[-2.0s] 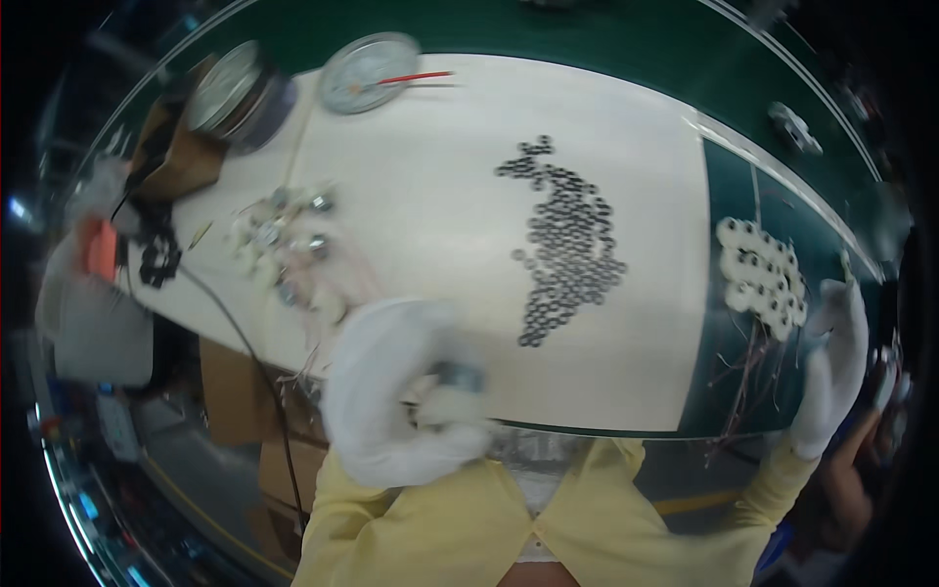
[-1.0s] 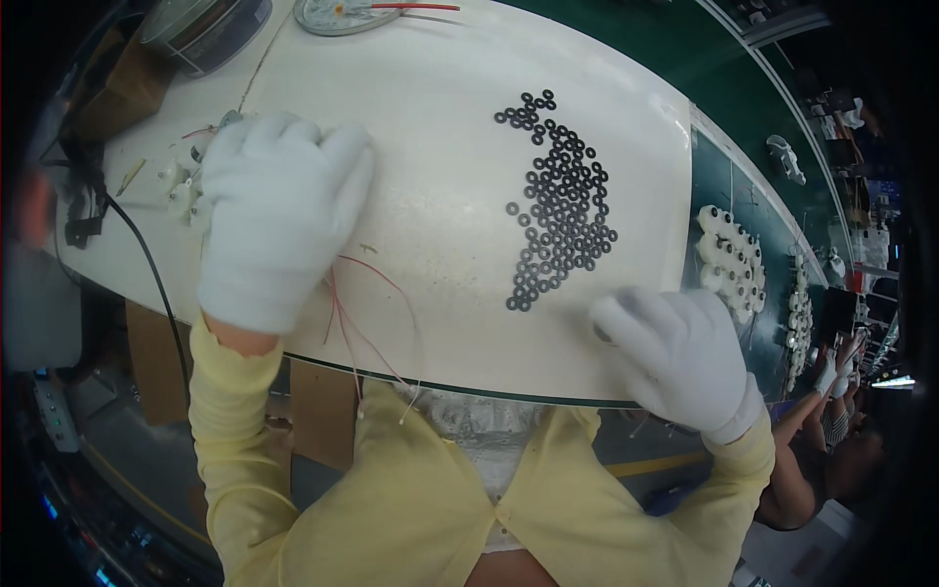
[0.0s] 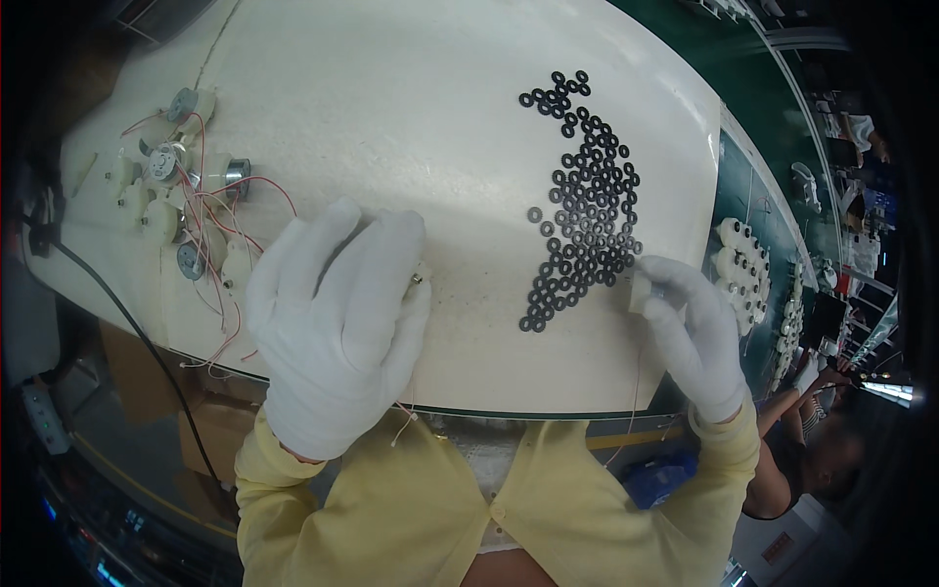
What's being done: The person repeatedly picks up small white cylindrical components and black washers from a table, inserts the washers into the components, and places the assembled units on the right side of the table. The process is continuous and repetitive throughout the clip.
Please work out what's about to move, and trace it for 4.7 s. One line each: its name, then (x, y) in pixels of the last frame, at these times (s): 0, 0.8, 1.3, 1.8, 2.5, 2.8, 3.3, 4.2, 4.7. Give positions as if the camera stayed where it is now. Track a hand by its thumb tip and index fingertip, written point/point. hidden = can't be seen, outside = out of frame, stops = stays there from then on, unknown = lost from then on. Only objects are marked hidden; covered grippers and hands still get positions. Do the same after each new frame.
white geared motor with red wires: (643, 291) (629, 280) (625, 313) (646, 362) (737, 349) (732, 328) hidden hidden hidden
white geared motor with red wires: (412, 285) (402, 284) (405, 279) (393, 283) (366, 281) (382, 295) (512, 361) (693, 442) (641, 325)
left hand: (397, 284)/(398, 221) (403, 292)/(397, 228) (390, 286)/(391, 227) (364, 280)/(362, 225) (343, 273)/(346, 224) (354, 282)/(362, 236) (645, 454)/(676, 460) (379, 208)/(378, 193) (407, 300)/(419, 264)
right hand: (646, 306)/(646, 263) (656, 322)/(636, 282) (647, 337)/(638, 306) (675, 358)/(682, 331) (727, 355)/(750, 325) (724, 342)/(745, 323) (821, 361)/(761, 300) (712, 418)/(666, 402) (634, 323)/(651, 291)

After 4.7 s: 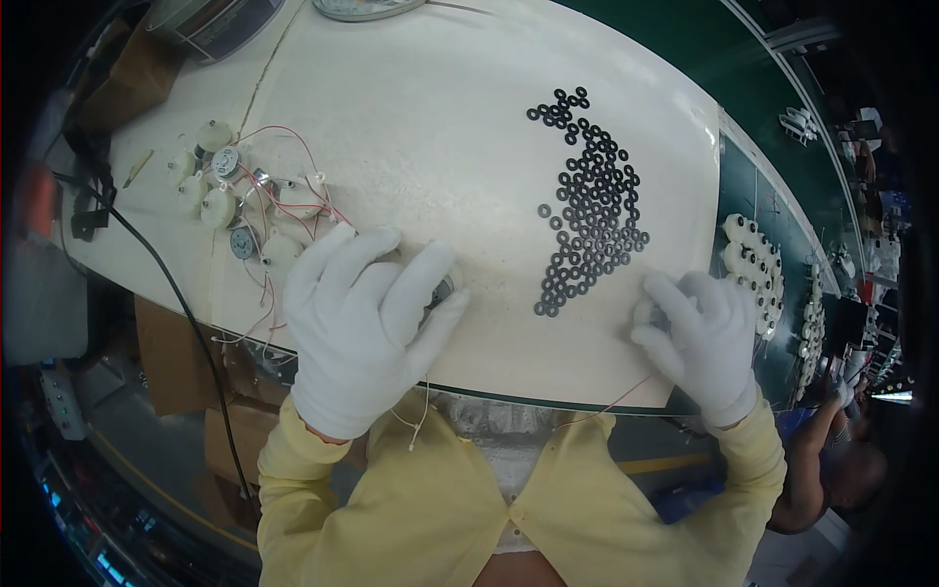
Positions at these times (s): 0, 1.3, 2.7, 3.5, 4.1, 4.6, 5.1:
white geared motor with red wires: (650, 314) (617, 332) (676, 361) (740, 315) stops
white geared motor with red wires: (440, 289) (446, 294) (412, 289) (585, 354) (693, 393) (628, 443) (609, 334)
white geared motor with red wires: (282, 252) (282, 252) (282, 252) (282, 252) (282, 252) (305, 280) (313, 262)
white geared motor with red wires: (299, 200) (299, 200) (299, 200) (299, 200) (299, 200) (344, 196) (356, 190)
white geared motor with red wires: (226, 163) (226, 163) (226, 163) (226, 163) (226, 163) (299, 144) (314, 132)
white geared motor: (214, 136) (214, 136) (214, 136) (214, 136) (214, 136) (282, 109) (286, 105)
white geared motor with red wires: (219, 207) (219, 207) (219, 207) (219, 207) (219, 207) (273, 210) (265, 204)
white geared motor with red wires: (244, 241) (244, 241) (244, 241) (244, 241) (244, 241) (274, 263) (306, 220)
left hand: (434, 289)/(444, 252) (442, 301)/(440, 255) (412, 294)/(415, 249) (479, 380)/(494, 358) (207, 140)/(175, 116) (257, 191)/(235, 147) (328, 267)/(323, 261)
right hand: (648, 320)/(661, 286) (652, 347)/(629, 312) (650, 370)/(680, 328) (709, 413)/(750, 365) (702, 417)/(685, 360) (613, 478)/(582, 427) (624, 361)/(642, 308)

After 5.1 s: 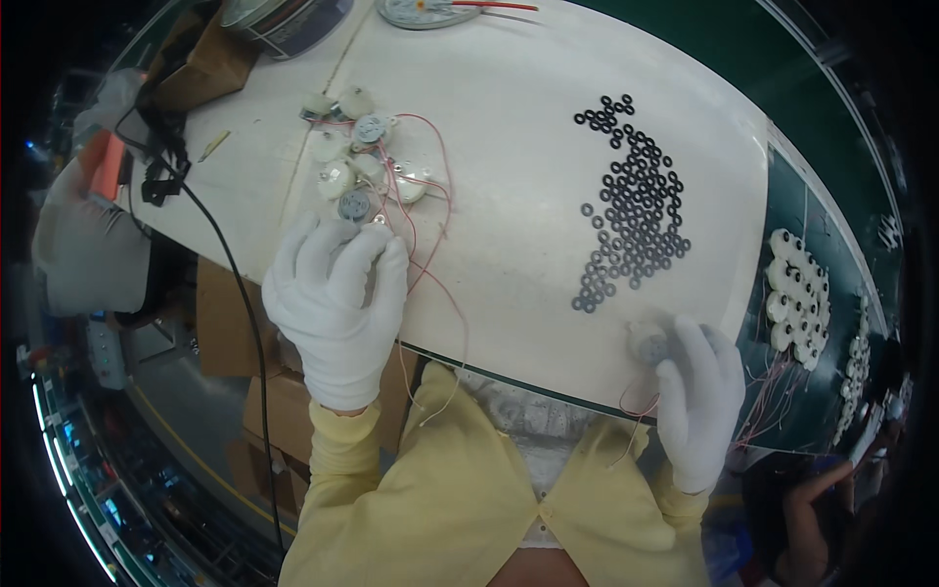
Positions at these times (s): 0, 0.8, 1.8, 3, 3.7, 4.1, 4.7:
white geared motor with red wires: (648, 342) (643, 335) (624, 333) (691, 337) (782, 357) (784, 356) hidden
white geared motor with red wires: (376, 238) hidden hidden (369, 280) hidden hidden (635, 424)
left hand: (388, 243)/(384, 235) (404, 264)/(405, 215) (412, 278)/(413, 226) (396, 271)/(394, 234) (231, 257)/(231, 222) (338, 317)/(304, 273) (479, 194)/(470, 181)
right hand: (660, 372)/(683, 318) (650, 337)/(650, 302) (615, 354)/(626, 311) (672, 355)/(719, 305) (762, 373)/(791, 353) (804, 433)/(823, 413) (689, 352)/(574, 412)

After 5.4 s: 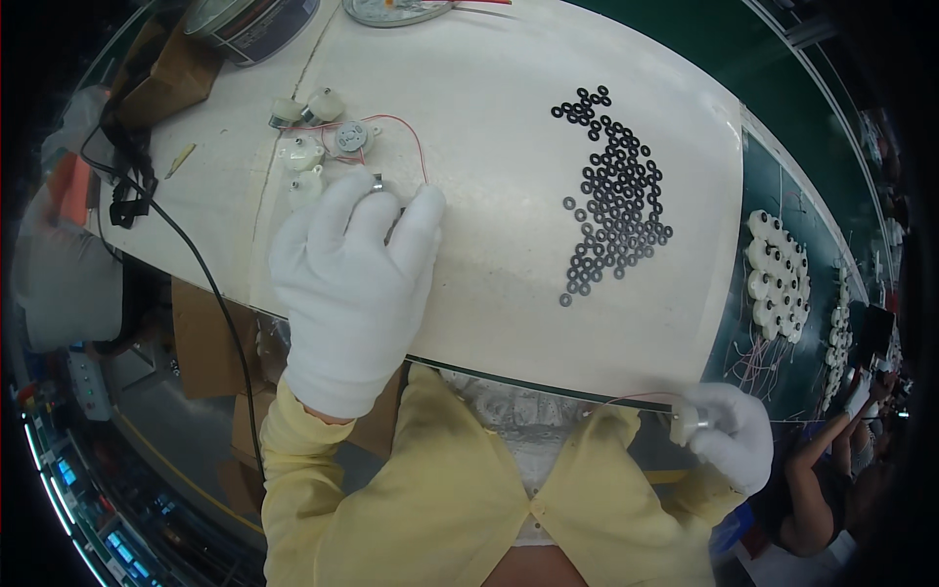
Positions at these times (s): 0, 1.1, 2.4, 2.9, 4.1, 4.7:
white geared motor with red wires: (688, 423) (637, 356) (649, 337) (558, 293) (679, 303) (783, 347)
white geared motor with red wires: hidden (460, 278) (478, 275) hidden (443, 278) (404, 281)
left hand: (416, 231)/(435, 196) (459, 267)/(466, 230) (466, 269)/(471, 234) (471, 270)/(476, 233) (452, 272)/(460, 226) (407, 267)/(419, 221)
right hand: (688, 445)/(687, 388) (662, 376)/(660, 338) (692, 367)/(703, 321) (617, 325)/(621, 277) (640, 332)/(674, 288) (754, 359)/(783, 339)

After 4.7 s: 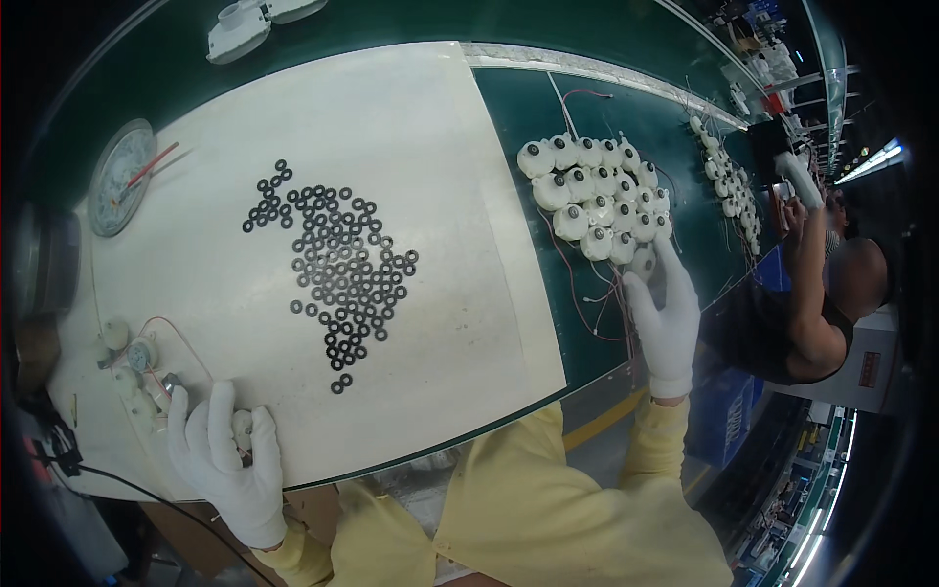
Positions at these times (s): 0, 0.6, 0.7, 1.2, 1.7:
white geared motor with red wires: (244, 433) (238, 468) (273, 489) (454, 440) (455, 452)
left hand: (244, 416)/(221, 385) (241, 451)/(202, 421) (272, 466)/(237, 448) (227, 393)/(189, 368) (204, 349)/(190, 338)
right hand: (632, 276)/(655, 237) (717, 303)/(729, 269) (743, 384)/(753, 322) (453, 363)/(402, 458) (453, 430)/(412, 447)

